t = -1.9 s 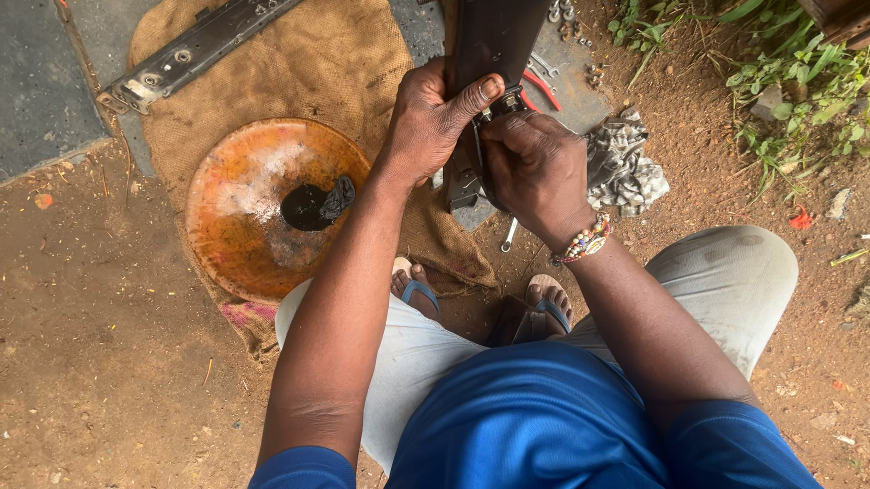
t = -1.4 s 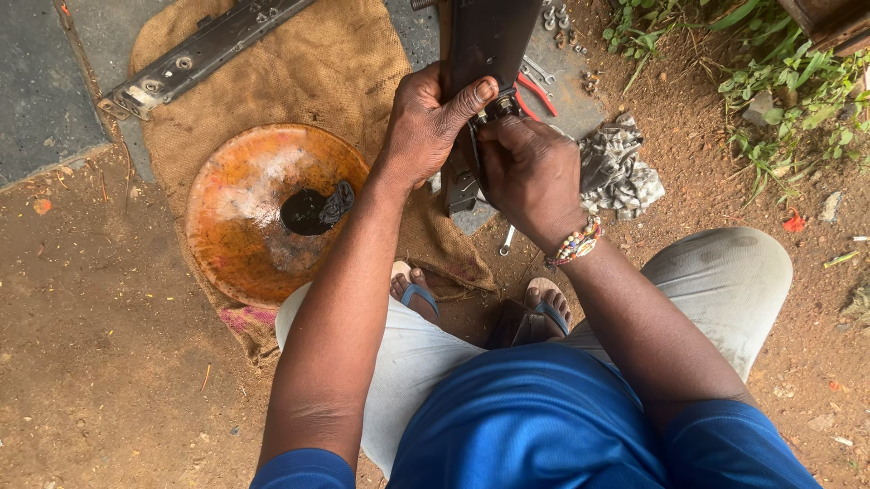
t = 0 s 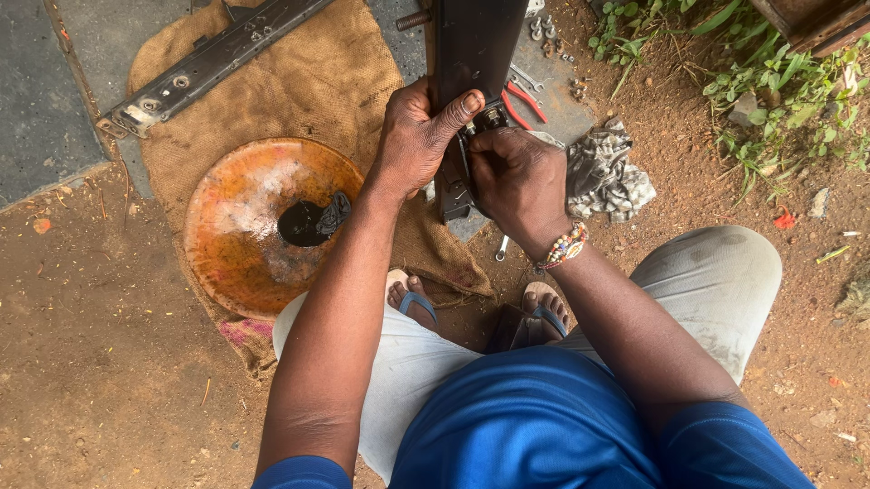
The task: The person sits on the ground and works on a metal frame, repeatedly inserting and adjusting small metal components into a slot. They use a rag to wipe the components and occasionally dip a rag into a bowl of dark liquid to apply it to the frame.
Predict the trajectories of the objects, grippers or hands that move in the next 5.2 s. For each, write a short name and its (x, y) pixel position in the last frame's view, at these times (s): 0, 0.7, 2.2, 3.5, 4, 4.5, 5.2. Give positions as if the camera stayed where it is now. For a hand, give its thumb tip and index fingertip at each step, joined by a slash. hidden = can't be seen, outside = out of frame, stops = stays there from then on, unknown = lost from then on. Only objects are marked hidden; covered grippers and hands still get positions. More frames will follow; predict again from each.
black metal frame with bracket: (473, 75) (466, 68) (455, 55) (390, 36) (475, 58) (492, 66) (487, 63)
left hand: (478, 102)/(473, 102) (471, 97)/(466, 105) (451, 106)/(455, 110) (461, 123)/(450, 109) (476, 102)/(472, 108) (492, 117)/(492, 115) (493, 117)/(490, 117)
right hand: (475, 155)/(477, 147) (468, 156)/(478, 137) (556, 103)/(555, 106) (543, 146)/(545, 143) (561, 133)/(557, 120) (495, 171)/(498, 151) (495, 173)/(502, 155)

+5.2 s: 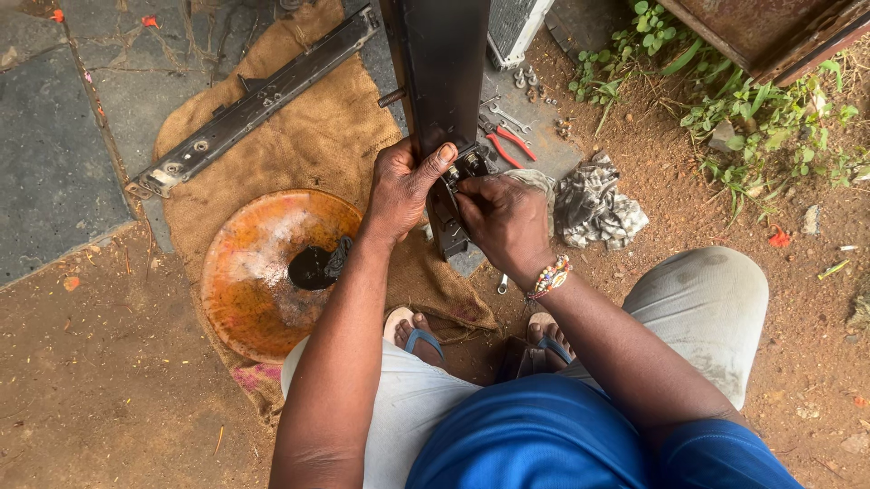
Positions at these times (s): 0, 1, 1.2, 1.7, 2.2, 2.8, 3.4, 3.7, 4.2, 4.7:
right hand: (460, 200)/(466, 184) (462, 196)/(469, 188) (464, 196)/(468, 186) (462, 208)/(464, 194) (471, 215)/(470, 189) (466, 213)/(468, 197) (466, 209)/(464, 194) (463, 205)/(466, 190) stops

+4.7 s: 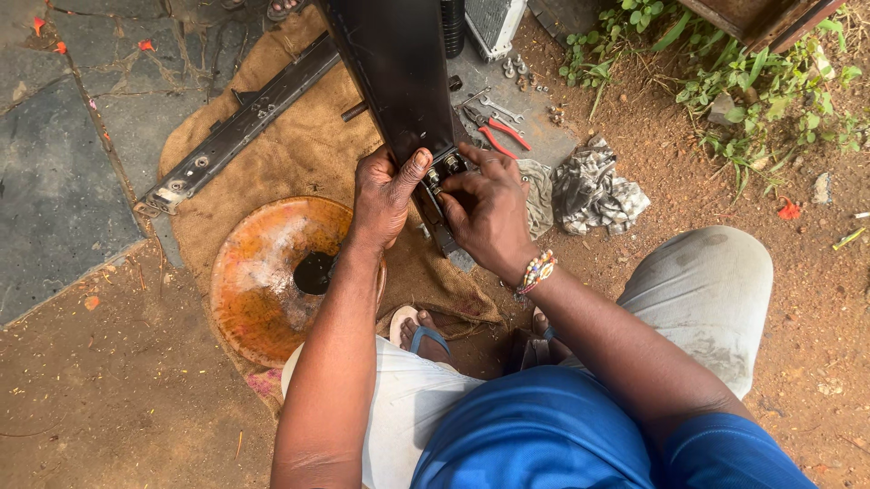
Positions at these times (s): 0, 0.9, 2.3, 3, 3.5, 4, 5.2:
black metal frame with bracket: (408, 106) (413, 106) (410, 110) (414, 127) (419, 144) (419, 173) (422, 160)
orange bowl: (295, 281) (295, 281) (295, 281) (295, 281) (295, 281) (295, 281) (273, 281)
left hand: (426, 153)/(429, 161) (427, 155)/(430, 163) (417, 150)/(424, 156) (414, 153)/(424, 151) (407, 148)/(414, 147) (407, 138)/(412, 139) (307, 345)/(310, 338)
right hand: (443, 201)/(447, 186) (439, 203)/(448, 185) (436, 198)/(440, 180) (438, 206)/(442, 186) (432, 198)/(438, 181) (431, 189)/(436, 171) (448, 180)/(452, 170)

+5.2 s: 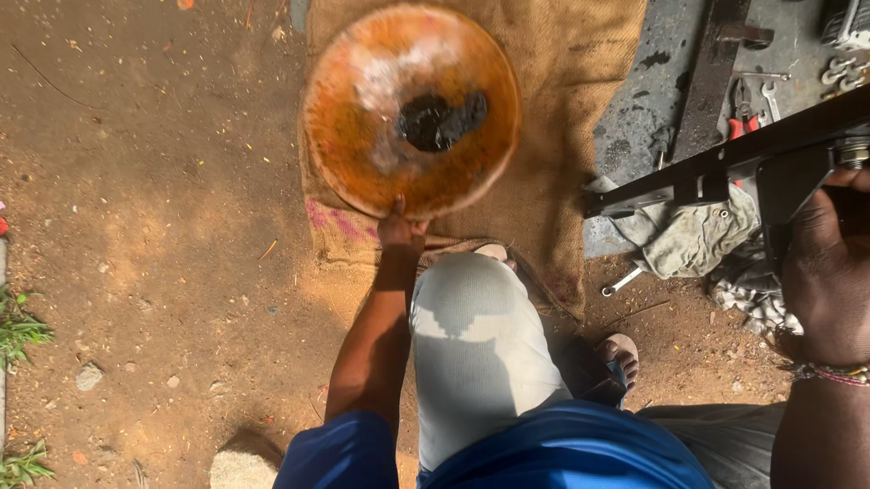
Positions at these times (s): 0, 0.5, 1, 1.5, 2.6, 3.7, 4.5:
black metal frame with bracket: (788, 147) (794, 150) (793, 162) (736, 158) (737, 181) (747, 173) (789, 166)
orange bowl: (411, 111) (383, 77) (347, 69) (355, 99) (403, 121) stops
small dark oily rag: (462, 120) (462, 120) (462, 120) (462, 120) (462, 120) (375, 109) (365, 108)
left hand: (403, 200)/(406, 194) (373, 158)/(383, 159) (352, 153)/(362, 148) (362, 189)/(370, 181) (385, 159)/(362, 144) (420, 132)/(428, 128) (437, 143)/(431, 147)
right hand: (801, 202)/(818, 192) (796, 201)/(822, 194) (796, 207)/(824, 194) (766, 220)/(788, 208) (767, 248)/(782, 237) (772, 260)/(784, 250) (791, 219)/(803, 211)

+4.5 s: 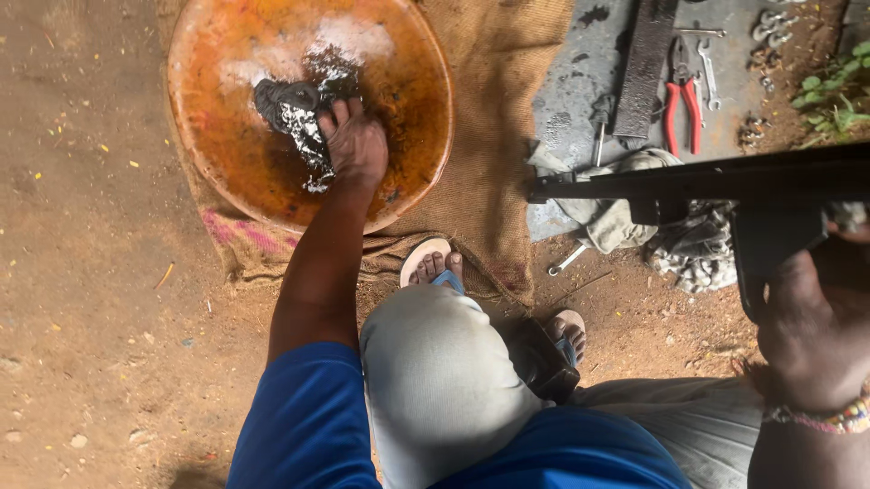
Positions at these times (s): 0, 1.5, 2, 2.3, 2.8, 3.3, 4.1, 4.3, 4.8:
black metal frame with bracket: (775, 190) (783, 141) (749, 146) (749, 114) (743, 102) (741, 94) (748, 85) (749, 81) (841, 96)
orange bowl: (310, 102) (310, 102) (310, 102) (311, 115) (302, 87) (172, 26) outside outside (168, 34)
burlap sack: (469, 129) (469, 129) (469, 129) (469, 129) (468, 137) (417, 104) outside outside outside
left hand: (375, 132)/(369, 137) (618, 213)/(624, 203) (351, 233)/(344, 249) (322, 215)/(320, 225) (265, 176)/(274, 168) (162, 111)/(170, 100) (107, 96)/(74, 62) (147, 109)/(163, 96) (248, 172)/(247, 135)
right hand: (776, 251)/(787, 240) (747, 265)/(785, 219) (808, 148)/(841, 120) (778, 158)/(807, 133) (768, 154)/(796, 130) (763, 152)/(793, 131) (759, 158)/(792, 138) (758, 167)/(792, 148) (816, 172)/outside

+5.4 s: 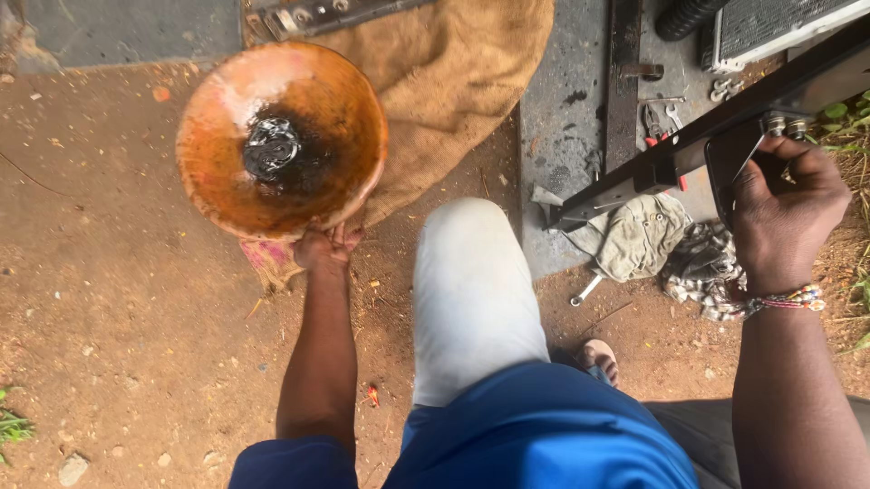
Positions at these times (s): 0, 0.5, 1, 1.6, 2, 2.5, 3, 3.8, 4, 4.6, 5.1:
black metal frame with bracket: (754, 115) (741, 94) (757, 79) (718, 113) (646, 108) (622, 78) (625, 43) (607, 26) (610, 22) (613, 19) (600, 15)
orange bowl: (281, 140) (387, 77) (380, 88) (399, 109) stops
burlap sack: (435, 109) (293, 209) stops
left hand: (310, 221)/(320, 212) (382, 170)/(380, 169) (362, 186)/(365, 200) (433, 57)/(422, 0) (695, 110)/(699, 40) (636, 27)/(670, 16) outside outside outside outside outside
right hand: (743, 156)/(766, 156) (696, 182)/(717, 174) (672, 211)/(691, 187) (676, 206)/(699, 184) (601, 211)/(623, 181) (593, 189)/(623, 157) (609, 165)/(637, 141) (568, 176)/(585, 156) (569, 174)/(587, 154) (569, 167)/(586, 153) (565, 162)/(581, 148)

